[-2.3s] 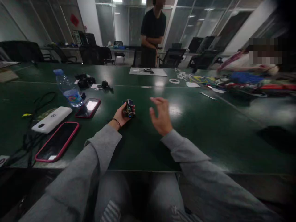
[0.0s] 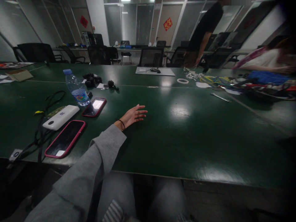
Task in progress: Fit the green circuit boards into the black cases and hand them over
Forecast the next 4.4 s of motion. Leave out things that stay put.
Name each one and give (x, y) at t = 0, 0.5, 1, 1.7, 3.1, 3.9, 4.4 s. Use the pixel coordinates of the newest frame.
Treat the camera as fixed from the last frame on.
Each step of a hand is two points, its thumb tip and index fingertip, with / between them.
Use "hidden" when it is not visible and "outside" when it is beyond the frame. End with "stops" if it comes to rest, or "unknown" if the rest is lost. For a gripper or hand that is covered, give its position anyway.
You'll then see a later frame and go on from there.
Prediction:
green circuit board with small screen: hidden hidden (238, 109) (138, 109) (134, 111) (131, 110) (131, 111)
black plastic case: hidden hidden (234, 111) (137, 108) (142, 107) (160, 108) (160, 111)
left hand: (139, 105)/(145, 107) (140, 105)/(146, 108) (138, 105)/(143, 107) (138, 104)/(139, 106) (127, 102)/(142, 105) (123, 100)/(135, 104) (123, 100)/(135, 103)

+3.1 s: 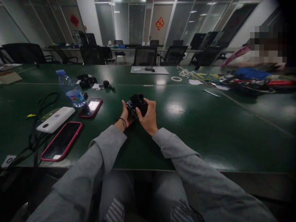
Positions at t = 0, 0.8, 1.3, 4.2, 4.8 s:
green circuit board with small screen: (131, 109) (128, 109) (128, 109) (129, 109) (141, 106)
black plastic case: (139, 104) (157, 106) (157, 108) (274, 131) (274, 131)
left hand: (123, 100)/(139, 103) (120, 99)/(132, 102) (120, 99)/(132, 102) (119, 99)/(133, 102) (119, 95)/(136, 99)
right hand: (138, 109)/(144, 99) (155, 108)/(161, 101) (164, 101)/(164, 103) (199, 100)/(213, 89) (141, 104)/(140, 101)

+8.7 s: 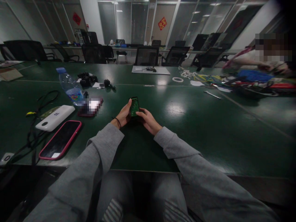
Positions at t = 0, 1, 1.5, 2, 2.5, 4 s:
black plastic case: (134, 107) (136, 110) (137, 109) (151, 96) (143, 108) (142, 108)
left hand: (131, 99)/(138, 103) (129, 100)/(141, 105) (128, 100)/(142, 104) (123, 99)/(136, 102) (123, 99)/(137, 103) (132, 100)/(139, 104)
right hand: (137, 111)/(137, 108) (132, 118)/(137, 106) (132, 117)/(139, 102) (148, 102)/(152, 94) (147, 104)/(145, 105) (145, 105)/(143, 102)

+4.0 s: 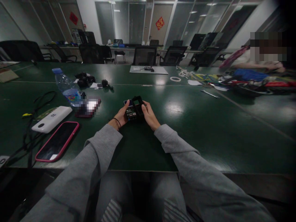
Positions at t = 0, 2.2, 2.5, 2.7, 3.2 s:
green circuit board with small screen: (130, 111) (128, 110) (127, 109) (128, 109) (133, 106)
black plastic case: (138, 108) hidden (273, 133) stops
left hand: (130, 100)/(137, 104) (126, 99)/(131, 101) (125, 98)/(131, 101) (124, 98)/(132, 103) (122, 96)/(133, 100)

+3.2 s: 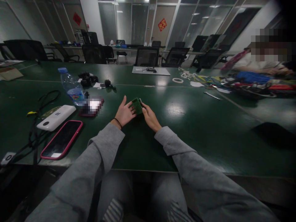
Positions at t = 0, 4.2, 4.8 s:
black plastic case: (275, 135) hidden (137, 110)
left hand: (126, 96)/(137, 100) (130, 99)/(136, 101) (137, 105)/(139, 106)

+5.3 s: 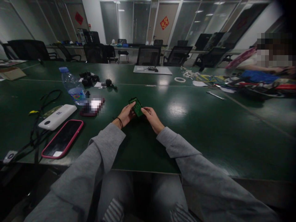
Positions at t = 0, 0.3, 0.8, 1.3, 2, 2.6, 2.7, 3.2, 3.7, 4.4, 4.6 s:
green circuit board with small screen: (137, 108) (138, 109) (139, 110) (141, 107) hidden hidden hidden hidden (131, 108) (133, 108) (133, 108)
black plastic case: (136, 107) (136, 108) (137, 107) (140, 106) (135, 111) (133, 108) (134, 109) (137, 108) (148, 103) (147, 109) (147, 109)
left hand: (136, 102)/(138, 104) (137, 103)/(140, 104) (139, 103)/(140, 104) (137, 101)/(142, 104) (130, 99)/(143, 104) (124, 98)/(138, 100) (126, 98)/(140, 100) (126, 99)/(141, 102) (124, 98)/(136, 101) (129, 98)/(136, 103) (129, 98)/(137, 102)
right hand: (142, 108)/(143, 108) (140, 110)/(142, 108) (141, 110)/(142, 108) (142, 109)/(147, 105) (134, 118)/(138, 105) (131, 118)/(139, 105) (130, 120)/(139, 105) (135, 116)/(143, 102) (147, 108)/(153, 101) (145, 112)/(152, 103) (146, 111)/(152, 102)

